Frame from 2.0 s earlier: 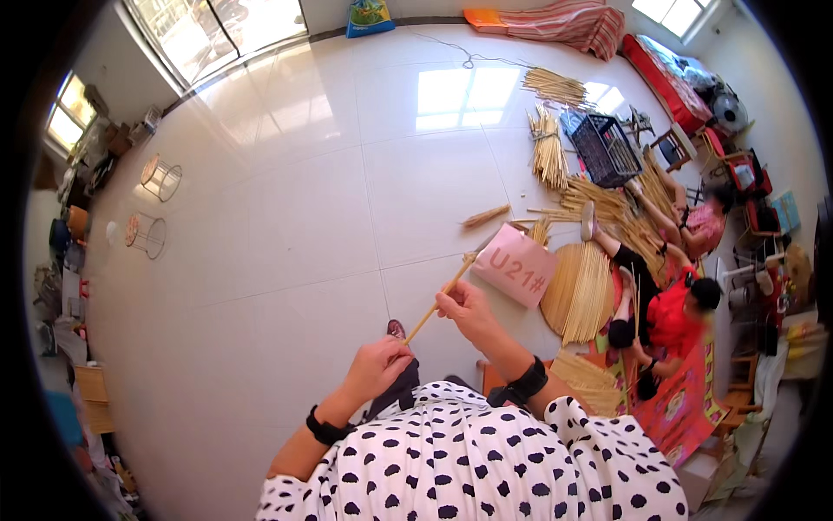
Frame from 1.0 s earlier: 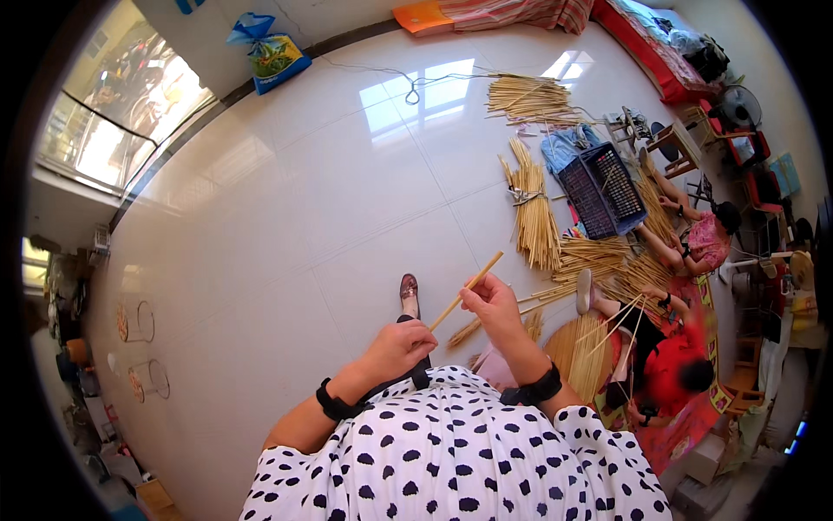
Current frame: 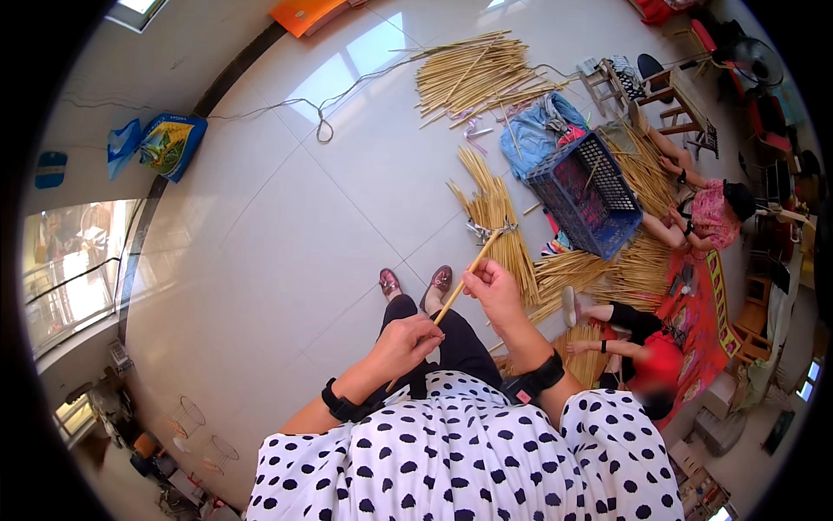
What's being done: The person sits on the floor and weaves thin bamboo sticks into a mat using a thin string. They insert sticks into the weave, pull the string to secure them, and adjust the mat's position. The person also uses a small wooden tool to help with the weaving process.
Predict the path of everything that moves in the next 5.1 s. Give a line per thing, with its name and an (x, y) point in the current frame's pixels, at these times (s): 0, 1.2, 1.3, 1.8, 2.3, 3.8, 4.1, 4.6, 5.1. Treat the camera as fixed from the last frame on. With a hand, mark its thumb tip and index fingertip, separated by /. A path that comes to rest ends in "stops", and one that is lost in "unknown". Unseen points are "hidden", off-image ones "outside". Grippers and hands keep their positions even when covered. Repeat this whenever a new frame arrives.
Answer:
short bamboo stick: (442, 313) (455, 225) (449, 218) (431, 203) (423, 198) (423, 200) (425, 205) (426, 201) (425, 198)
long bamboo stick: hidden hidden hidden (462, 205) (461, 204) (449, 166) (454, 158) (426, 159) (426, 159)
left hand: (437, 342)/(438, 337) (458, 233)/(459, 234) (455, 223)/(458, 225) (436, 205)/(440, 205) (429, 201)/(433, 201) stops
right hand: (464, 272)/(466, 268) (485, 213)/(483, 217) (487, 211)/(486, 215) (462, 221)/(460, 221) (455, 204)/(457, 199) (453, 155)/(453, 152) (459, 147)/(457, 143) (467, 210)/(467, 206) (467, 216)/(474, 212)

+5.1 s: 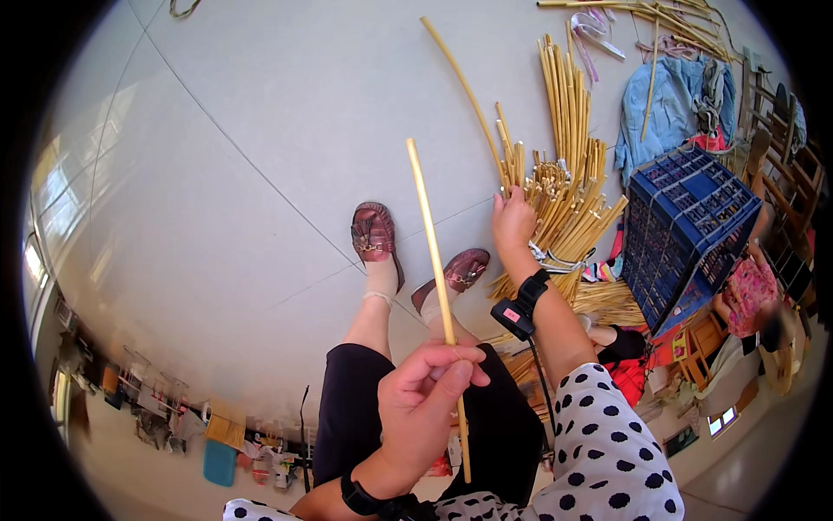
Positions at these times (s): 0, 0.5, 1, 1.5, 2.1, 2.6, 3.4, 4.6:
short bamboo stick: (445, 310) (460, 313) (455, 318) (454, 329) (449, 341) (447, 333) (430, 331) outside
long bamboo stick: hidden hidden hidden hidden hidden hidden (542, 163) outside
left hand: (464, 366)/(474, 356) (477, 369)/(488, 358) (472, 369)/(486, 357) (472, 381)/(487, 370) (469, 396)/(481, 385) (465, 395)/(479, 383) (449, 361)/(461, 350) outside
right hand: (498, 196)/(512, 190) (509, 178)/(511, 173) (519, 190)/(515, 192) (549, 186)/(553, 194) (564, 166)/(555, 176) (511, 183)/(512, 177) (538, 103)/(540, 95) unknown

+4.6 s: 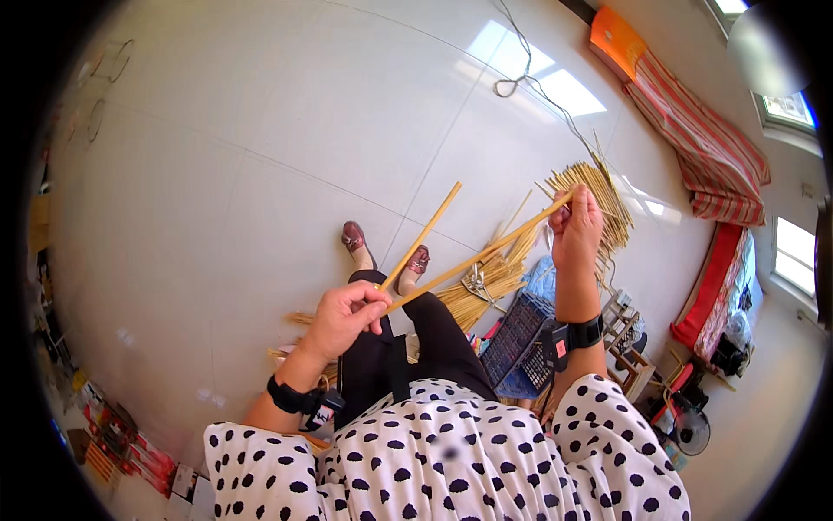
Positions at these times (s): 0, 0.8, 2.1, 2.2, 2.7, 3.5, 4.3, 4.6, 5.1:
short bamboo stick: (394, 274) (140, 384) (144, 479) (146, 482) (183, 516) outside outside outside outside
long bamboo stick: (462, 266) (98, 378) (142, 452) (146, 450) (160, 444) (186, 473) outside outside outside
left hand: (382, 305)/(389, 304) (170, 390)/(166, 387) (152, 473)/(150, 472) (153, 476)/(151, 476) (184, 509)/(183, 509) (217, 520)/(216, 520) outside outside outside
right hand: (582, 184)/(569, 192) (81, 336)/(73, 330) (97, 417)/(98, 417) (100, 419)/(101, 418) (110, 421)/(112, 421) (154, 476)/(154, 475) outside outside outside

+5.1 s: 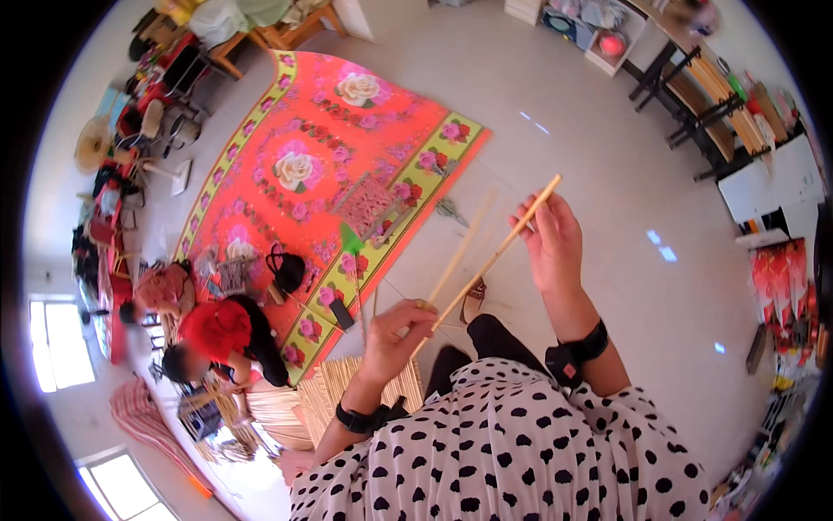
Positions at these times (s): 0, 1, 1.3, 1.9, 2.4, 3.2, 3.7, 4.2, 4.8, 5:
short bamboo stick: (436, 289) (503, 176) (488, 247) (435, 301) (462, 311) (437, 271) (428, 264) (428, 264) hidden hidden
long bamboo stick: (471, 283) (541, 205) (472, 306) (373, 343) (364, 332) (337, 317) (317, 306) (322, 331) (331, 314) (329, 305)
woven bamboo stick mat: (362, 395) (362, 395) (362, 395) (362, 395) (362, 395) (362, 395) (362, 395) (373, 394) (370, 380) (373, 353)
left hand: (428, 323)/(430, 316) (478, 164)/(484, 167) (469, 238)/(470, 243) (430, 301)/(429, 303) (451, 304)/(450, 306) (430, 270)/(432, 268) (427, 331)/(428, 333) (418, 370)/(416, 371) (411, 355)/(412, 357) (419, 301)/(421, 306)
right hand: (542, 202)/(533, 193) (551, 206)/(559, 196) (498, 309)/(506, 298) (412, 319)/(412, 319) (397, 310)/(401, 314) (381, 317)/(383, 321) (328, 343)/(331, 343) (329, 365)/(330, 363) (319, 359)/(320, 355) (320, 348)/(320, 344)

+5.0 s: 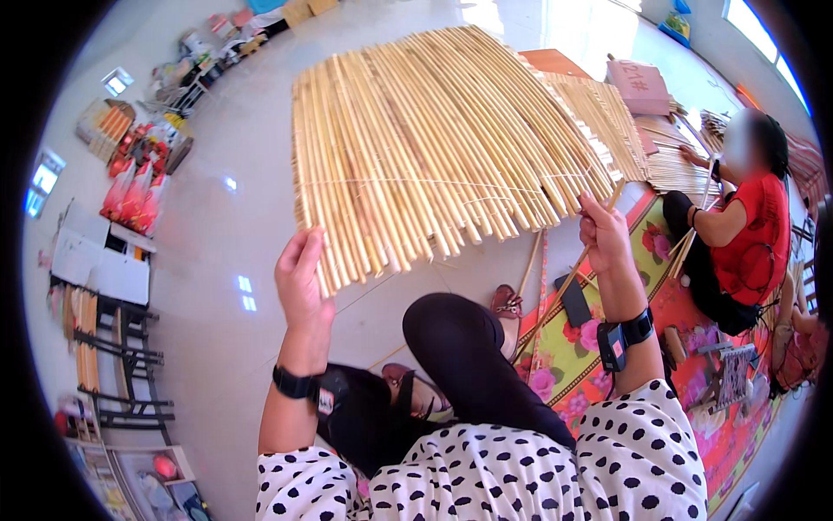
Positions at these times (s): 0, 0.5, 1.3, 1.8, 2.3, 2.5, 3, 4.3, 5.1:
long bamboo stick: (562, 289) (542, 388) (553, 385) (554, 420) (548, 416) (550, 421) (566, 442) (567, 446) (572, 431)
woven bamboo stick mat: (436, 146) (355, 341) (394, 331) (404, 325) (408, 324) stops
left hand: (311, 233)/(319, 227) (286, 464)/(295, 452) (450, 389)/(451, 390) (455, 387)/(455, 385) (457, 387)/(457, 383) (457, 388)/(457, 385) (459, 398)/(456, 396) (439, 378)/(440, 376) (456, 402)/(456, 403)
right hand: (585, 191)/(585, 203) (513, 329)/(512, 336) (525, 350)/(529, 353) (532, 412)/(532, 417) (515, 398)/(518, 390) (514, 396)/(510, 380) (530, 415)/(523, 428) (537, 413)/(523, 422) (529, 410)/(518, 408)

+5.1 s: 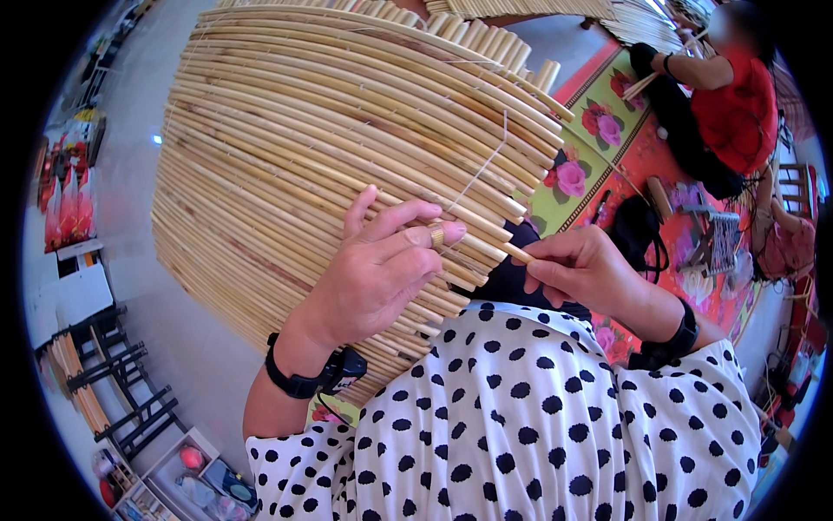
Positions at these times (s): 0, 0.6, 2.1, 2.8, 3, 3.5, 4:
long bamboo stick: (592, 289) (604, 299) (604, 306) (594, 309) (599, 315) (595, 305) (593, 300)
left hand: (431, 268)/(431, 269) (429, 266)/(425, 270) (431, 266)/(427, 270) (426, 264)/(422, 274) (431, 264)/(424, 275) (411, 254)/(411, 260) (418, 258)/(422, 260)
right hand: (531, 265)/(515, 265) (570, 286)/(549, 281) (547, 273)/(524, 267) (538, 275)/(518, 263) (540, 272)/(518, 264) (534, 263)/(515, 254) (539, 262)/(519, 250)

